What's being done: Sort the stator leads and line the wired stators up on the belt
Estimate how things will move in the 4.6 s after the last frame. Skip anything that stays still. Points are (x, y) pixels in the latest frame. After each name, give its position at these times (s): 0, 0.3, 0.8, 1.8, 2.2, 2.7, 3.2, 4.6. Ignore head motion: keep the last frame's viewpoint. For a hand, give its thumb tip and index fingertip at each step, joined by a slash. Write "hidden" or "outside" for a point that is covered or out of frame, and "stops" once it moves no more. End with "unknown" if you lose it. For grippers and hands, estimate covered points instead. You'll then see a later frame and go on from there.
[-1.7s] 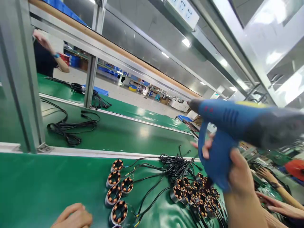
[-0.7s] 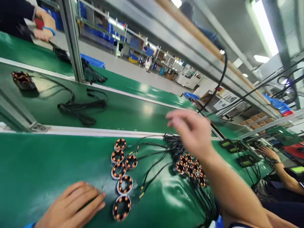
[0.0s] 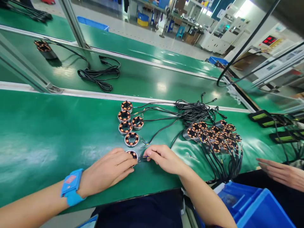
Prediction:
wired stator: (132, 157) (132, 158) (135, 165) (131, 165) stops
wired stator: (132, 139) (132, 139) (132, 139) (134, 145) (130, 147) stops
wired stator: (125, 127) (125, 127) (125, 127) (125, 127) (125, 129) (130, 131) (127, 133) (119, 142)
wired stator: (137, 122) (137, 122) (137, 122) (137, 122) (137, 122) (137, 122) (137, 122) (128, 127)
left hand: (133, 167)/(137, 164) (133, 169)/(138, 166) (133, 174)/(137, 168) (132, 152)/(139, 149) (134, 131)/(132, 126) (129, 135)/(133, 136) (128, 137)/(135, 140) (126, 126)/(133, 131)
right hand: (146, 151)/(145, 160) (147, 151)/(144, 155) (152, 147)/(147, 150) (149, 135)/(143, 142) (145, 115)/(143, 118) (139, 128)/(143, 137) (140, 123)/(141, 129) (139, 115)/(138, 123)

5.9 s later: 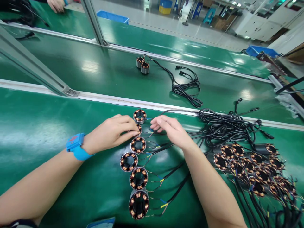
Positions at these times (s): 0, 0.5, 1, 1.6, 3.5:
wired stator: (140, 116) (139, 114) (139, 114) (133, 117) (133, 117)
wired stator: (145, 68) (145, 68) (145, 68) (145, 68) (57, 128)
wired stator: (140, 62) (140, 62) (140, 62) (140, 62) (54, 116)
coiled black power cords: (187, 89) (187, 89) (187, 89) (187, 89) (172, 91)
left hand: (136, 133)/(138, 132) (138, 119)/(143, 119) (139, 119)/(141, 120) (136, 106)/(137, 101) (71, 127)/(67, 124)
right hand: (155, 118)/(151, 123) (149, 105)/(147, 118) (145, 111)/(146, 114) (159, 114)/(157, 111) (180, 109)/(179, 102)

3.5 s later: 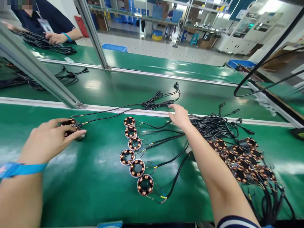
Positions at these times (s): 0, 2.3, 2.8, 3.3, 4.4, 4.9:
wired stator: (131, 132) hidden (145, 136) (181, 144) hidden hidden
wired stator: (129, 122) hidden (152, 128) (193, 144) hidden hidden
bundle of black cables: (211, 126) (215, 118) hidden hidden hidden hidden
cluster of wired stators: (237, 160) (237, 160) (237, 160) (237, 160) (231, 157) (244, 158)
wired stator: (72, 132) hidden (77, 140) hidden hidden hidden
right hand: (168, 115)/(167, 109) (234, 121)/(225, 112) unknown

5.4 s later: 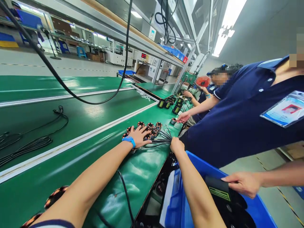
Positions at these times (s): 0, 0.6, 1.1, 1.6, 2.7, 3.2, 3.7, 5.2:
wired stator: hidden (105, 166) (105, 166) (125, 144) hidden hidden hidden hidden
bundle of black cables: hidden hidden outside (161, 171) hidden hidden hidden hidden
coiled black power cords: (24, 146) (24, 146) (24, 146) (24, 146) hidden hidden (103, 142) (108, 153)
left hand: (151, 142)/(150, 131) (131, 127)/(131, 116) outside/(68, 222) (125, 178)/(127, 153) unknown
right hand: (167, 142)/(172, 139) (170, 148)/(168, 131) outside/(138, 226) (161, 175)/(160, 160) unknown

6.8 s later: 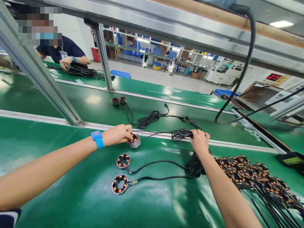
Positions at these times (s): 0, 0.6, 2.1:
wired stator: (123, 161) (137, 153) (123, 164)
wired stator: (135, 141) (135, 142) (122, 149)
coiled black power cords: (182, 134) (182, 138) (202, 131)
left hand: (129, 140)/(132, 142) (138, 158)/(137, 155) (127, 151)/(119, 151)
right hand: (193, 136)/(190, 132) (193, 141)/(189, 136) (214, 132)/(213, 129)

